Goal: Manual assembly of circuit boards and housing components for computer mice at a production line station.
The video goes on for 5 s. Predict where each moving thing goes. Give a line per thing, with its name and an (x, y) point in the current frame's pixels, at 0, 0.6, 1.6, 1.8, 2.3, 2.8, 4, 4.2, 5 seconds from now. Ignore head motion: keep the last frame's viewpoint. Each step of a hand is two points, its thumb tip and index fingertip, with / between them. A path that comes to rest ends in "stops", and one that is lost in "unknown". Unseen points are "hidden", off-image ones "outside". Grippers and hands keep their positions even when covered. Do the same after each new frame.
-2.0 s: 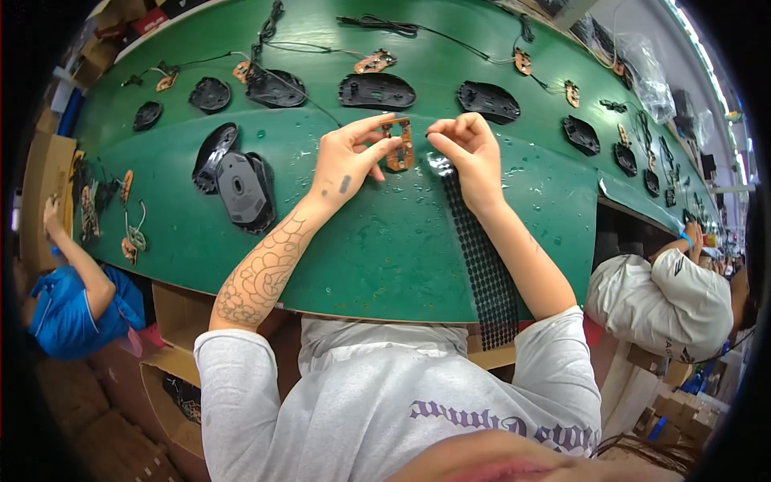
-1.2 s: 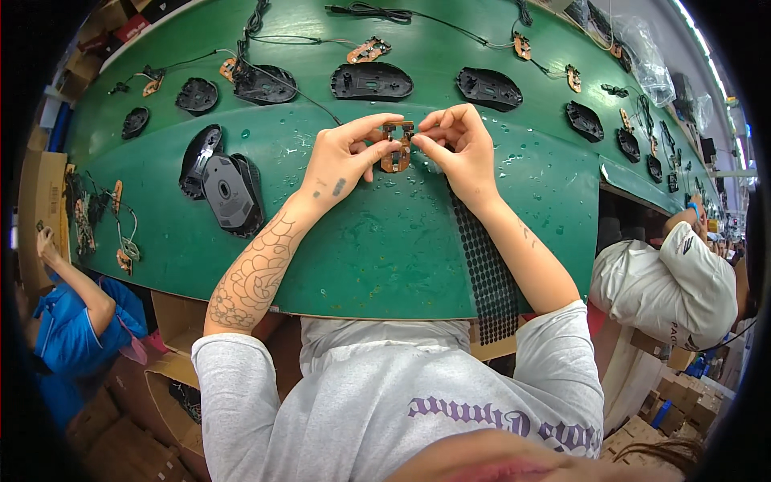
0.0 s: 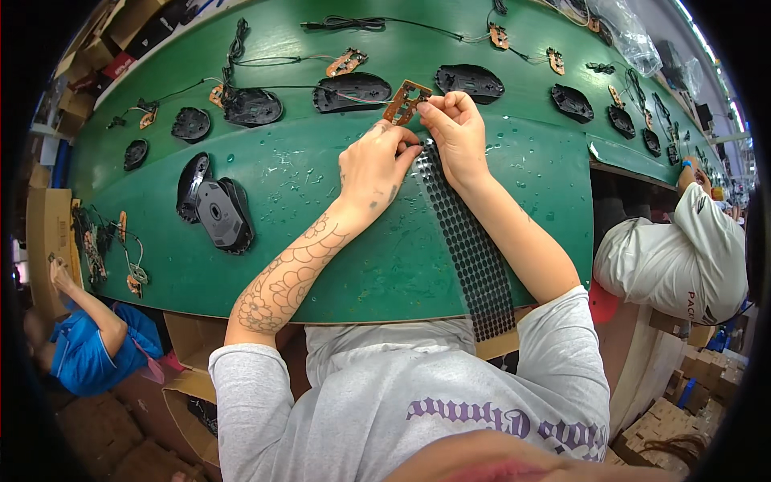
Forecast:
orange mouse circuit board with cable: (407, 104) hidden (402, 119) (401, 121) (399, 118) hidden (264, 73) (236, 76) (241, 79)
orange mouse circuit board with cable: (218, 95) (218, 95) (218, 95) (218, 95) (218, 95) (218, 95) (231, 89) (201, 76) (210, 79)
left hand: (413, 152)/(407, 146) (412, 149)/(411, 144) (374, 124)/(370, 120) (375, 125)/(369, 123) (364, 104)/(365, 92) unknown

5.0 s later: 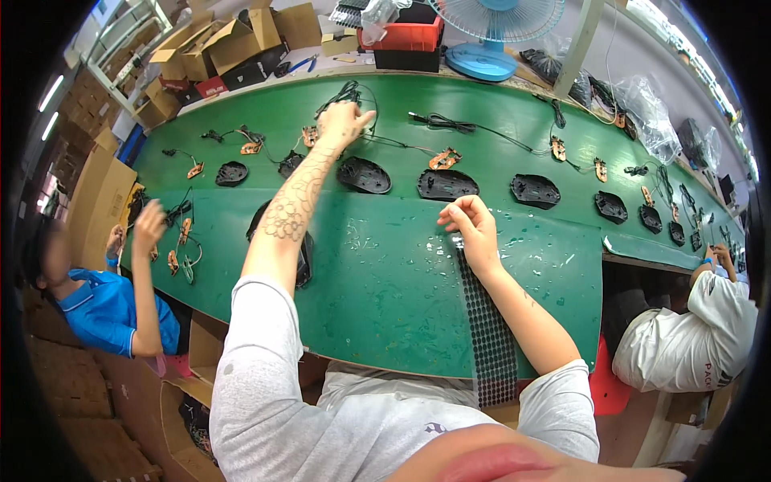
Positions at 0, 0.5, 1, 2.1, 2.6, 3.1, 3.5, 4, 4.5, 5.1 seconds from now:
orange mouse circuit board with cable: (194, 171) (194, 171) (194, 171) (194, 171) (194, 171) (194, 171) (193, 165) (194, 163) (202, 159) (202, 154)
left hand: (369, 116)/(354, 120) (356, 96)/(346, 103) (343, 87)/(341, 82) (381, 112)/(373, 113) (236, 177)/(232, 175) (231, 171)/(221, 174) (210, 165)/(202, 166) (211, 166)/(205, 167) (208, 165)/(204, 165) (212, 155)/(209, 156)

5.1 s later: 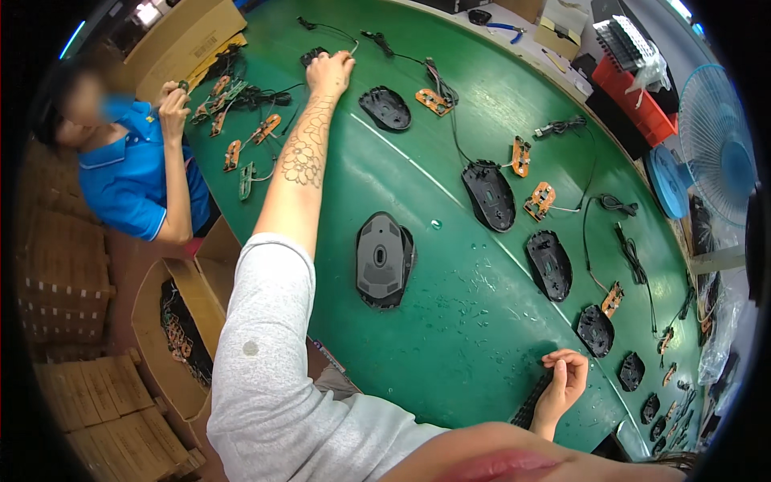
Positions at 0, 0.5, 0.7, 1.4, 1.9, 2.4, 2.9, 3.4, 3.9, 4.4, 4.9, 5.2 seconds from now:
orange mouse circuit board with cable: (520, 157) (520, 157) (520, 157) (520, 157) (520, 157) (520, 157) (520, 157) (520, 157) (516, 162) (537, 145) (519, 246) (524, 265)
black plastic mouse shell: (313, 58) (324, 41) (322, 43) (319, 49) (316, 50) (323, 54) stops
clear sheet of black adhesive pads: (530, 404) (530, 404) (530, 404) (530, 404) (530, 404) (495, 441) (488, 416) (487, 401) (480, 399) (482, 395) (485, 390) (486, 382)
left hand: (352, 61)/(346, 59) (331, 58)/(334, 52) (326, 56)/(328, 50) (311, 61)/(317, 51) (322, 65)/(325, 54) (423, 98)/(407, 90) (434, 108)/(424, 95) (439, 104)/(431, 91) (510, 145)/(491, 141) (544, 150)/(531, 139) (511, 241)/(517, 234) (516, 259)/(525, 246)

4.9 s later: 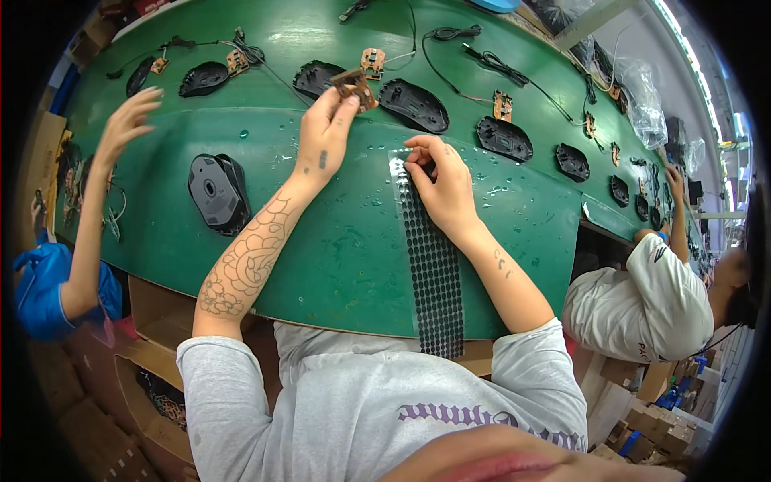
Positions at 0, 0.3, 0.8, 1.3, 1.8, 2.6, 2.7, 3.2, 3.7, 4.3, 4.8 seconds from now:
orange mouse circuit board with cable: (354, 90) (372, 105) (379, 117) (388, 121) (388, 122) (390, 110) (388, 111) (387, 109) (392, 107) (396, 105) (399, 106)
left hand: (358, 103)/(362, 95) (372, 115)/(376, 101) (374, 123)/(373, 99) (377, 131)/(376, 109) (378, 133)/(380, 107) (386, 130)/(395, 108) (395, 158)/(404, 146) (397, 161)/(394, 154) stops
right hand: (415, 169)/(411, 147) (418, 154)/(426, 131) (418, 122)/(434, 107) (415, 122)/(434, 104) (410, 124)/(428, 103) (408, 119)/(429, 106) (408, 117)/(429, 106) (408, 116)/(427, 102) (413, 114)/(430, 97) stops

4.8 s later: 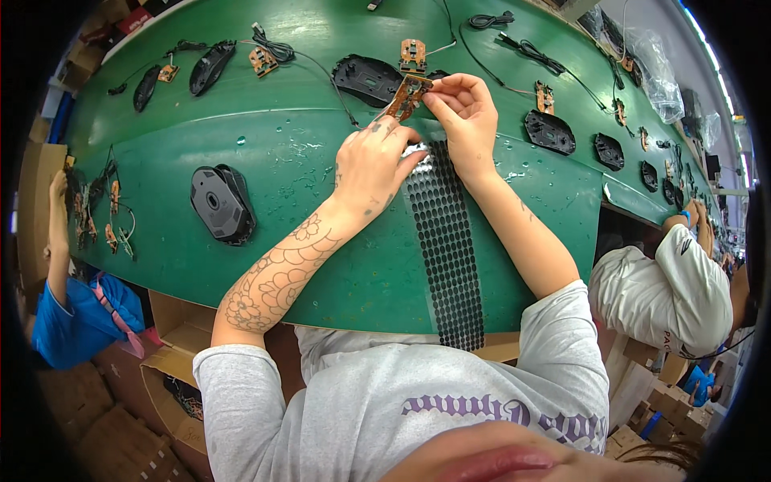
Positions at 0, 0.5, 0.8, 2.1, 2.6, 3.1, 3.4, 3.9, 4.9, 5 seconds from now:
orange mouse circuit board with cable: (408, 98) (409, 100) (411, 98) (404, 115) (348, 9) outside (383, 43) (395, 48) stops
orange mouse circuit board with cable: (263, 60) (263, 60) (263, 60) (263, 60) (281, 4) outside outside outside (333, 83) (339, 84)
left hand: (415, 154)/(409, 144) (419, 158)/(414, 151) (420, 150)/(420, 148) (381, 121)/(378, 105) (318, 5)/(326, 9) outside (367, 35)/(373, 30) (245, 22)/(238, 21) (265, 60)/(270, 62) (261, 62)/(265, 58)
right hand: (427, 101)/(443, 82) (429, 103)/(443, 83) (430, 101)/(445, 83) (421, 114)/(433, 93) (423, 107)/(433, 88) (400, 101)/(401, 85) (408, 103)/(407, 91) (399, 101)/(396, 90) stops

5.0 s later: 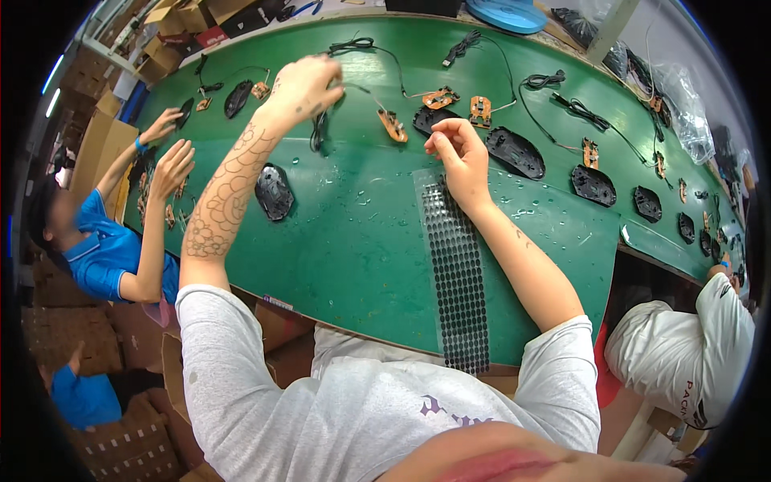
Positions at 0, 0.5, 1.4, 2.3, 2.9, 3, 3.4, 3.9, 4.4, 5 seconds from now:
orange mouse circuit board with cable: (393, 125) (393, 136) (399, 135) (446, 189) (417, 173) (414, 175) (418, 181) (422, 188) (424, 192) (422, 197)
clear sheet of black adhesive pads: (457, 271) (457, 271) (449, 281) (457, 268) (443, 269) (440, 267) (436, 258) stops
left hand: (330, 99)/(334, 95) (347, 119)/(366, 92) (407, 153)/(395, 132) (429, 195)/(423, 177) (410, 178)/(412, 160) (408, 175)/(410, 158) (406, 178)/(412, 158) (407, 188)/(416, 161) (407, 193)/(417, 163) (406, 195)/(416, 163)
right hand: (437, 142)/(435, 133) (435, 141)/(433, 132) (454, 179)/(450, 167) (448, 193)/(447, 179) (438, 189)/(436, 176) (438, 189)/(439, 172) (442, 179)/(454, 158) (438, 182)/(456, 165) (434, 183)/(455, 172) (432, 183)/(447, 169)

